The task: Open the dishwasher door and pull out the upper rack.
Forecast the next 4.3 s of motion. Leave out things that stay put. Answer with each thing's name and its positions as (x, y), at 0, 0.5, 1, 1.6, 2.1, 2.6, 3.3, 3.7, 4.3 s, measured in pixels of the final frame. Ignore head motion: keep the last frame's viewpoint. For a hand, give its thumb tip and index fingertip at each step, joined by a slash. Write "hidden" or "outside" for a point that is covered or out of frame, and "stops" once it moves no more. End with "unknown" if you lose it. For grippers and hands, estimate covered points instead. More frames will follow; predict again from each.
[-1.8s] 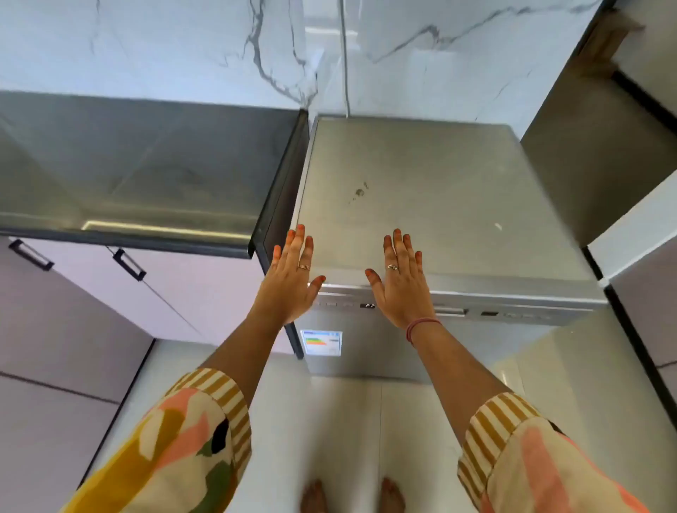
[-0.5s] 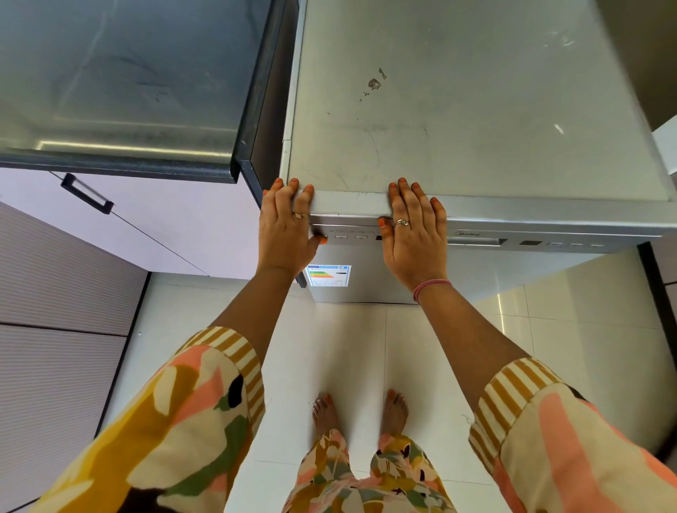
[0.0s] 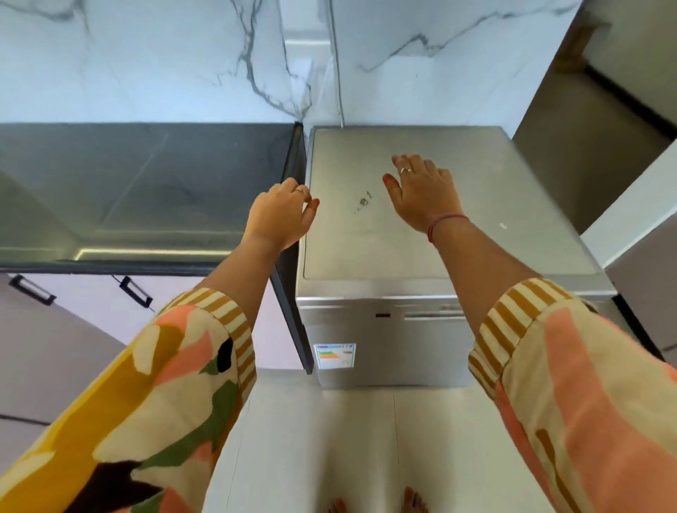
stainless steel dishwasher door: (418, 344) (418, 344) (418, 344) (418, 344) (418, 344) (418, 344) (418, 344) (448, 341) (452, 341)
left hand: (315, 195)/(303, 194) (319, 16)/outside outside outside (331, 33)/outside (373, 214)/(353, 174) (428, 316)/(422, 314) (423, 297)/(431, 302) (423, 297)/(435, 301)
right hand: (390, 175)/(399, 154) (388, 4)/outside outside outside (400, 13)/outside (447, 192)/(450, 177) (480, 320)/(459, 317) (478, 300)/(451, 299) (460, 301)/(444, 302)

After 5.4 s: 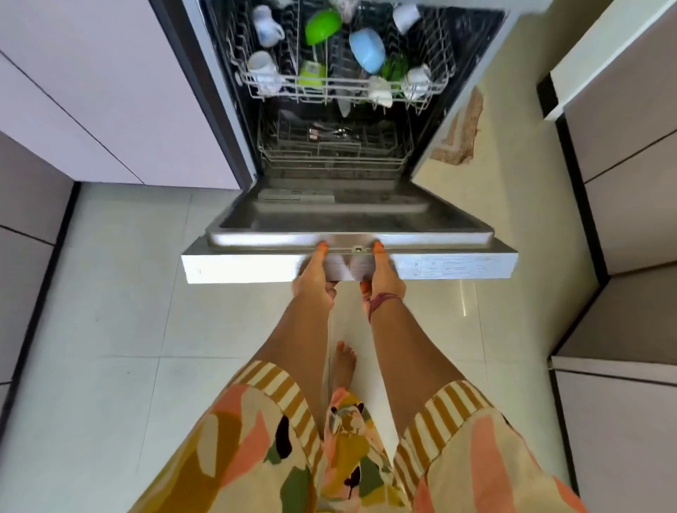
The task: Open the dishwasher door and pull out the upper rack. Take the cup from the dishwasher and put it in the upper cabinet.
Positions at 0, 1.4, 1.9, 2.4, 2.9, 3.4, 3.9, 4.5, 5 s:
stainless steel dishwasher door: (347, 224) (335, 274) stops
gray wire dishwasher rack: (338, 48) (338, 48) (338, 48) (338, 48) (338, 48) (338, 48) (351, 59) (349, 88) (351, 110)
right hand: (371, 243)/(369, 260) (347, 362)/(347, 362) (346, 358)/(343, 361) (365, 248)/(362, 248) (361, 119)/(374, 105) (364, 88)/(368, 68) (375, 110)/(369, 94) (386, 178)/(380, 173) (389, 195)/(388, 195)

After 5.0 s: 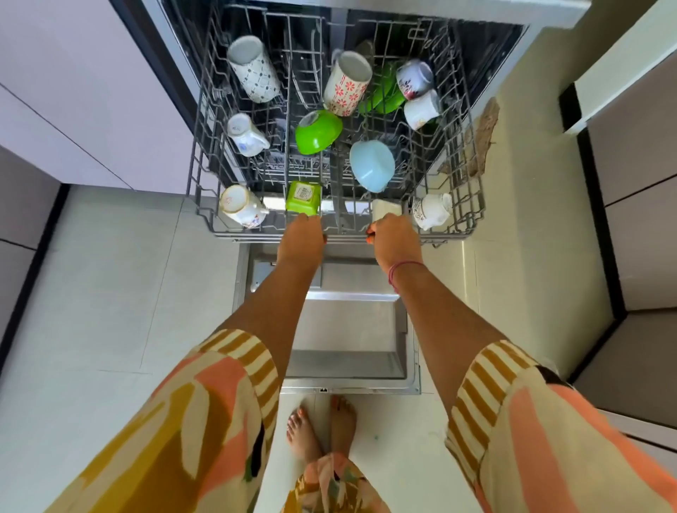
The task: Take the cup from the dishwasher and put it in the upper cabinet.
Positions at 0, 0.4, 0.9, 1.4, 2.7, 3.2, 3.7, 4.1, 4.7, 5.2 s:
gray wire dishwasher rack: (336, 132) (337, 143) (337, 174) (332, 196) stops
white rounded footed teacup: (432, 210) (432, 210) (432, 210) (432, 210) (432, 210) (431, 241) (431, 270) (312, 231) (212, 219) (218, 224)
white mug with multicolored floral band: (243, 205) (243, 205) (243, 205) (243, 205) (243, 205) (243, 205) (243, 205) (243, 205) (243, 205) (262, 210)
left hand: (319, 232)/(313, 230) (320, 249)/(315, 248) (317, 283)/(313, 282) (310, 316)/(305, 305) (304, 285)/(295, 275) (311, 285)/(310, 285) (310, 287)/(309, 285) (313, 278)/(291, 232) (244, 245)/(210, 206) (246, 247)/(213, 212)
right hand: (378, 230)/(378, 228) (384, 248)/(382, 242) (379, 284)/(379, 276) (375, 317)/(373, 307) (423, 273)/(437, 288) unknown

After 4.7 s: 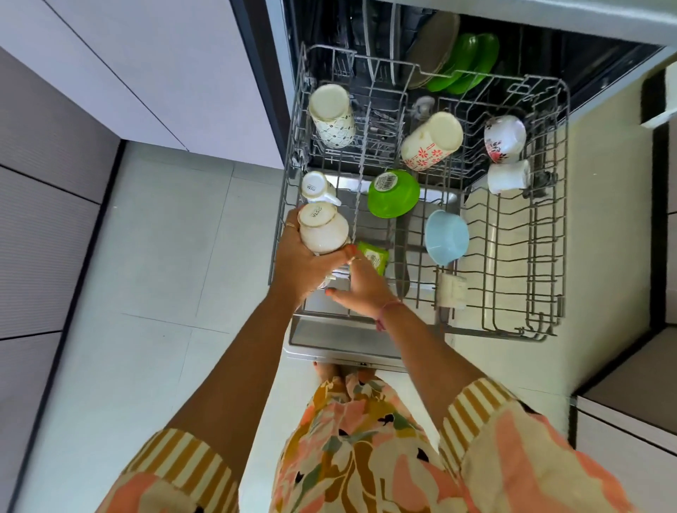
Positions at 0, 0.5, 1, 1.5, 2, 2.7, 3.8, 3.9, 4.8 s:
white rounded footed teacup: (323, 226) (314, 238) (328, 301) hidden hidden hidden hidden hidden hidden
white mug with multicolored floral band: (325, 279) (357, 263) (397, 242) (524, 284) hidden hidden hidden hidden hidden
left hand: (349, 254)/(320, 213) (345, 252)/(315, 214) (377, 267)/(344, 205) (404, 359)/(346, 235) unknown
right hand: (322, 294)/(330, 257) (299, 281)/(301, 243) (370, 252)/(402, 210) (441, 252)/(520, 166) unknown

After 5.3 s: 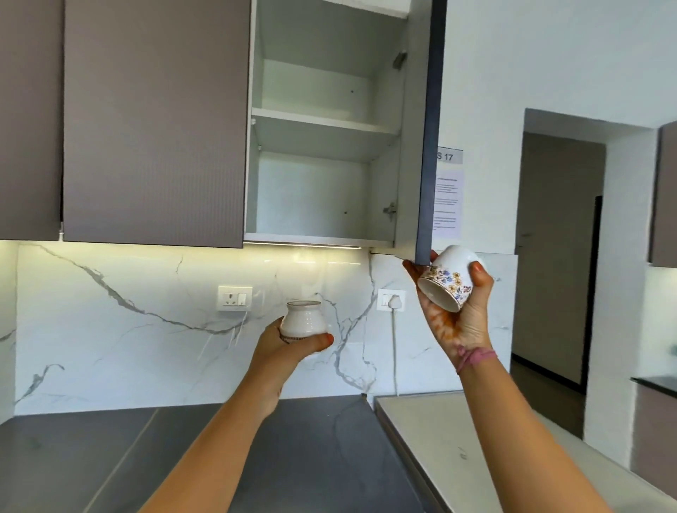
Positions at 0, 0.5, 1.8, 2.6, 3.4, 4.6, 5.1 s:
white rounded footed teacup: (304, 320) (368, 317) (297, 241) (278, 213) (276, 222) (283, 229) (283, 229)
white mug with multicolored floral band: (450, 278) (504, 286) (356, 250) (313, 216) (303, 224) (308, 228) (308, 228)
brown cabinet door with paper drawing: (423, 122) (453, 109) (455, 166) stops
left hand: (334, 339)/(315, 319) (396, 340)/(379, 316) (319, 253)/(304, 243) (291, 219)/(275, 212) (285, 227)/(267, 221) (278, 240)/(279, 240) (304, 352)/(305, 351)
right hand: (468, 260)/(433, 246) (497, 271)/(493, 262) (350, 240)/(356, 243) (306, 206)/(319, 203) (296, 217)/(303, 221) (326, 249)/(330, 240) (390, 348)/(389, 337)

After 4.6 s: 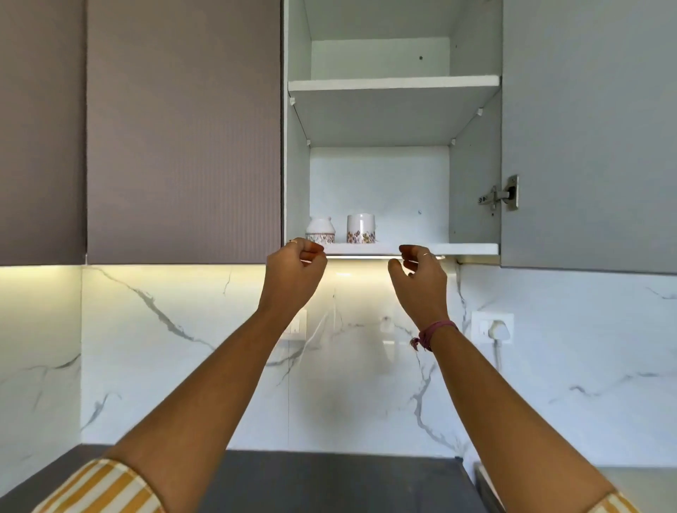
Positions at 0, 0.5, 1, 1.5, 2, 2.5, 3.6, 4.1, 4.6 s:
left hand: (318, 252)/(320, 251) (351, 497)/(356, 486) unknown
right hand: (394, 261)/(400, 248) (557, 491)/(545, 453) unknown

